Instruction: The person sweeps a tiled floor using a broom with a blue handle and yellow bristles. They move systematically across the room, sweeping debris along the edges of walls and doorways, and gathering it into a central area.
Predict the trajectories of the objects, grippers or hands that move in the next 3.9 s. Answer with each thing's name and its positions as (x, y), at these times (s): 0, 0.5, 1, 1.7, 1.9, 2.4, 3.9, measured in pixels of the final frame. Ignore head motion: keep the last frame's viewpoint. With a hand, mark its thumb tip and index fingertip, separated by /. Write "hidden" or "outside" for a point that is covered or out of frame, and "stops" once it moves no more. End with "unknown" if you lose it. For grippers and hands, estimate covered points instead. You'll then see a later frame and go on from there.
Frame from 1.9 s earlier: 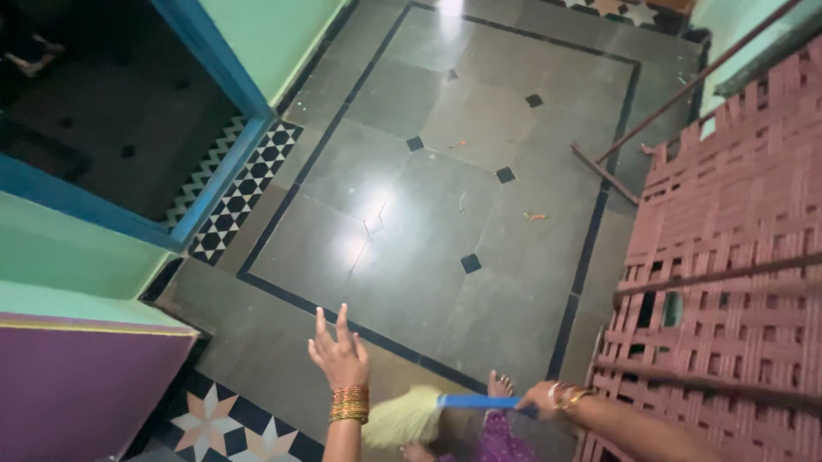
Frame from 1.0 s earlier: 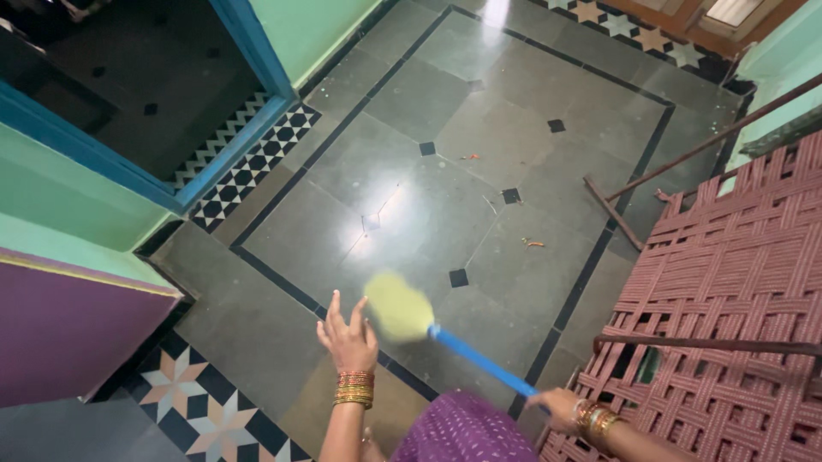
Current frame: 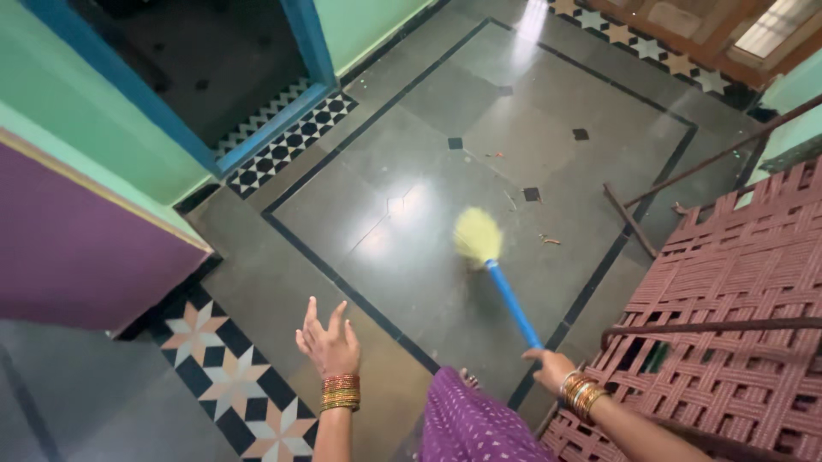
broom with blue handle and yellow bristles: (493, 267) (399, 396) (453, 303) (259, 370) (289, 326) (362, 216) (264, 148)
left hand: (348, 323)/(342, 305) (319, 383)/(312, 366) (281, 398)/(273, 382) (211, 333)/(194, 317) (185, 313)/(167, 296) (169, 283)/(154, 265) (184, 172)/(160, 151)
right hand: (536, 377)/(524, 357) (505, 444)/(485, 440) (494, 388)/(482, 371) (322, 386)/(309, 388) (351, 356)/(337, 354) (373, 297)/(369, 286) (313, 215)/(301, 213)

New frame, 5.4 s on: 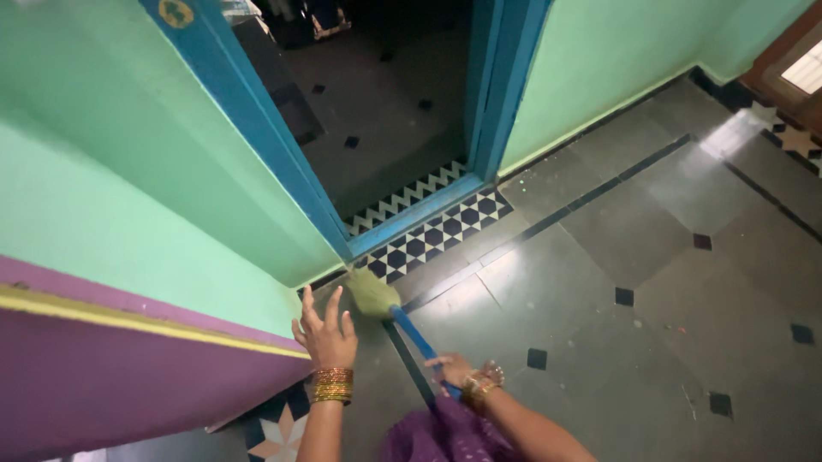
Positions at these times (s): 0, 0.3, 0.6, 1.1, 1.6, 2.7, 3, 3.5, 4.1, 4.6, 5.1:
broom with blue handle and yellow bristles: (397, 313) (497, 323) (496, 281) (395, 248) (476, 278) (447, 177) (486, 197) (424, 247) (489, 201) (536, 222) (479, 247)
left hand: (347, 314)/(339, 288) (359, 285)/(351, 262) (380, 257)/(376, 236) (376, 223)/(375, 204) (422, 189)/(423, 172) (391, 142)/(395, 128) (382, 147)/(384, 135) (399, 154)/(401, 141) (404, 162)/(406, 149) (411, 166)/(415, 154) (467, 171)/(474, 160)
right hand: (433, 379)/(422, 365) (518, 381)/(509, 374) (501, 377)/(487, 363) (429, 304)/(420, 294) (470, 309)/(458, 310) (456, 249)/(452, 236) (457, 254)/(453, 243) (496, 305)/(478, 298) (475, 283)/(466, 271) (512, 264)/(510, 257) (519, 349)/(509, 328)

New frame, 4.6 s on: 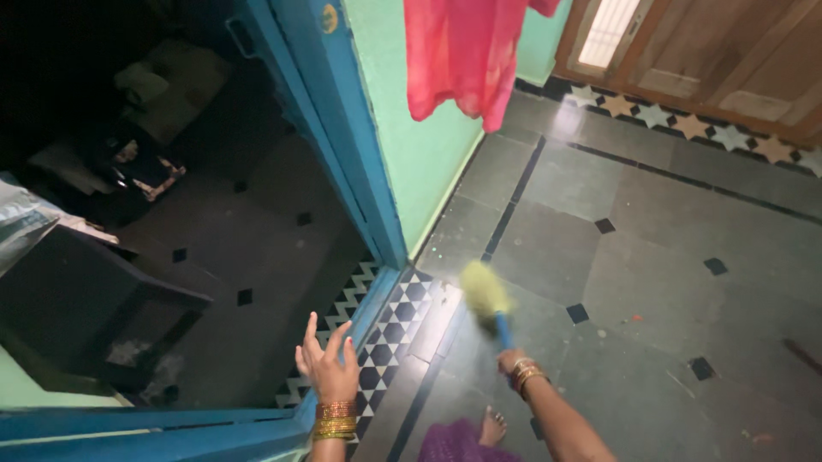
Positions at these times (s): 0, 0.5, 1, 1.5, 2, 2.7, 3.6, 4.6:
broom with blue handle and yellow bristles: (497, 312) (452, 360) (543, 347) (542, 299) (602, 347) (689, 304) (554, 271) (513, 403)
left hand: (351, 341)/(349, 325) (412, 315)/(414, 300) (438, 285)/(442, 271) (477, 278)/(483, 265) (522, 233)/(529, 223) (646, 176)/(660, 172) (654, 186)/(671, 187) (654, 207)/(692, 200)
right hand: (494, 369)/(487, 358) outside/(520, 443) (617, 417)/(602, 407) (610, 435)/(585, 407) (698, 440)/(671, 423) (598, 389)/(638, 396) (506, 255)/(505, 261) (453, 338)/(448, 349)

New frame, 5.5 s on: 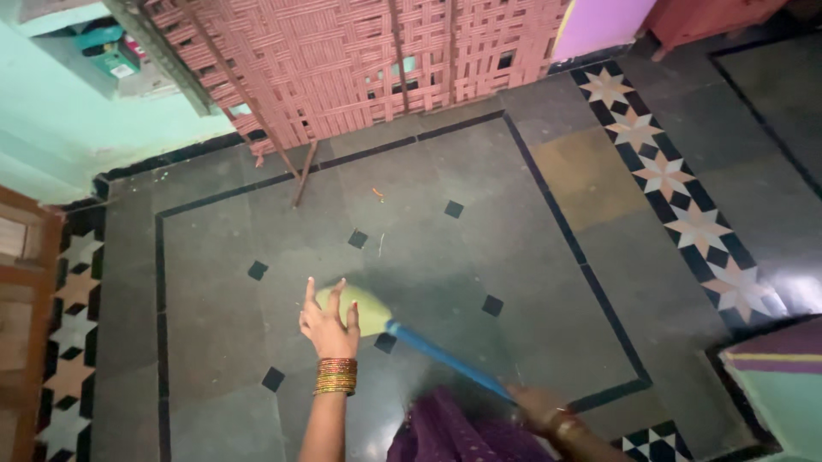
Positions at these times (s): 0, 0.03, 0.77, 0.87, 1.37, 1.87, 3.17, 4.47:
broom with blue handle and yellow bristles: (394, 329) (405, 321) (485, 298) (448, 300) (411, 286) (554, 203) (513, 163) (483, 99)
left hand: (355, 306)/(343, 283) (357, 305)/(344, 282) (364, 290)/(354, 273) (365, 285)/(354, 269) (375, 271)/(368, 258) (385, 241)/(381, 232) (365, 148)/(349, 136) (360, 103)/(340, 82)
right hand: (526, 409)/(502, 377) (538, 412)/(514, 379) (509, 351)/(511, 350) (482, 363)/(482, 336) (539, 349)/(514, 321) (603, 286)/(604, 272) (586, 226)/(579, 209) (559, 142)/(557, 138)

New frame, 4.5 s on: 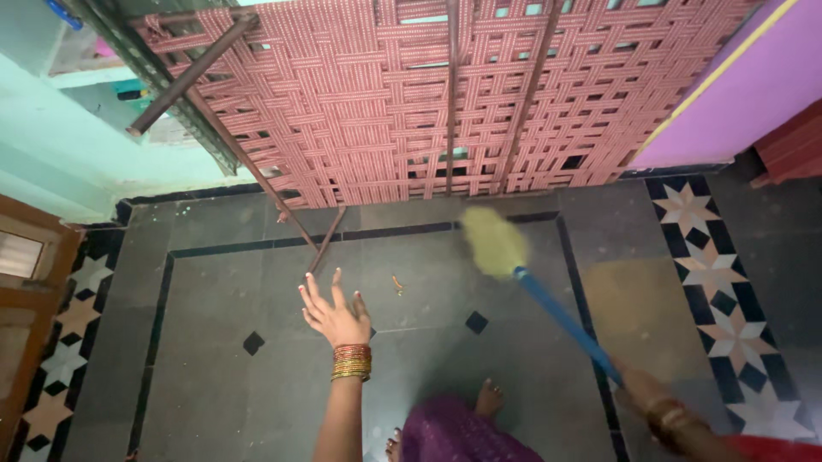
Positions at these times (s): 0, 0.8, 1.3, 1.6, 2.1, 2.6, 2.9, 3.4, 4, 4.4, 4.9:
broom with blue handle and yellow bristles: (521, 275) (381, 331) (476, 282) (489, 318) (314, 401) (407, 355) (530, 330) (423, 411) (405, 361) (501, 245) (418, 246)
left hand: (358, 297)/(336, 272) (364, 319)/(352, 295) (348, 346)/(339, 318) (340, 379)/(331, 352) (308, 431)/(295, 405) (317, 437)/(304, 411) (332, 427)/(300, 401) (326, 421)/(294, 398) (329, 389)/(306, 363) (341, 343)/(324, 321) (317, 331)/(298, 313)
right hand: (607, 379)/(606, 364) (497, 355)/(472, 329) (575, 350)/(570, 340) (508, 374)/(517, 384) (431, 395)/(419, 381) (569, 413)/(542, 376) (601, 424)/(604, 420) outside (540, 433)/(515, 403) (533, 320)/(528, 329) (479, 292)/(480, 286)

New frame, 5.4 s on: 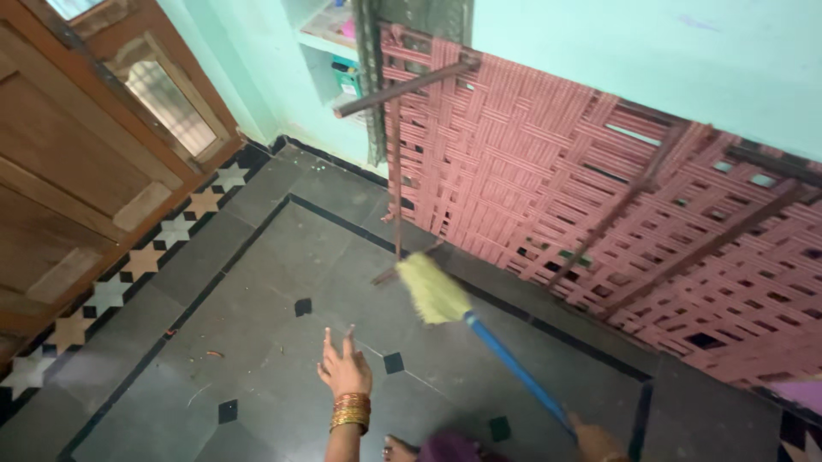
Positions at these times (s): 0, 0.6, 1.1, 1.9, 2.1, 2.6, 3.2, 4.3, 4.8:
broom with blue handle and yellow bristles: (470, 320) (393, 319) (453, 335) (333, 357) (361, 368) (580, 401) (510, 407) outside (365, 408)
left hand: (359, 355)/(351, 328) (308, 356)/(301, 330) (306, 352)/(284, 325) (318, 369)/(286, 341) (337, 376)/(307, 348) (381, 430)/(354, 400) outside/(294, 446) (327, 431)/(300, 407) (292, 421)/(271, 401)
right hand: (575, 440)/(565, 395) (454, 385)/(448, 368) (532, 442)/(527, 410) (455, 413)/(429, 380) outside/(475, 418) outside outside outside outside

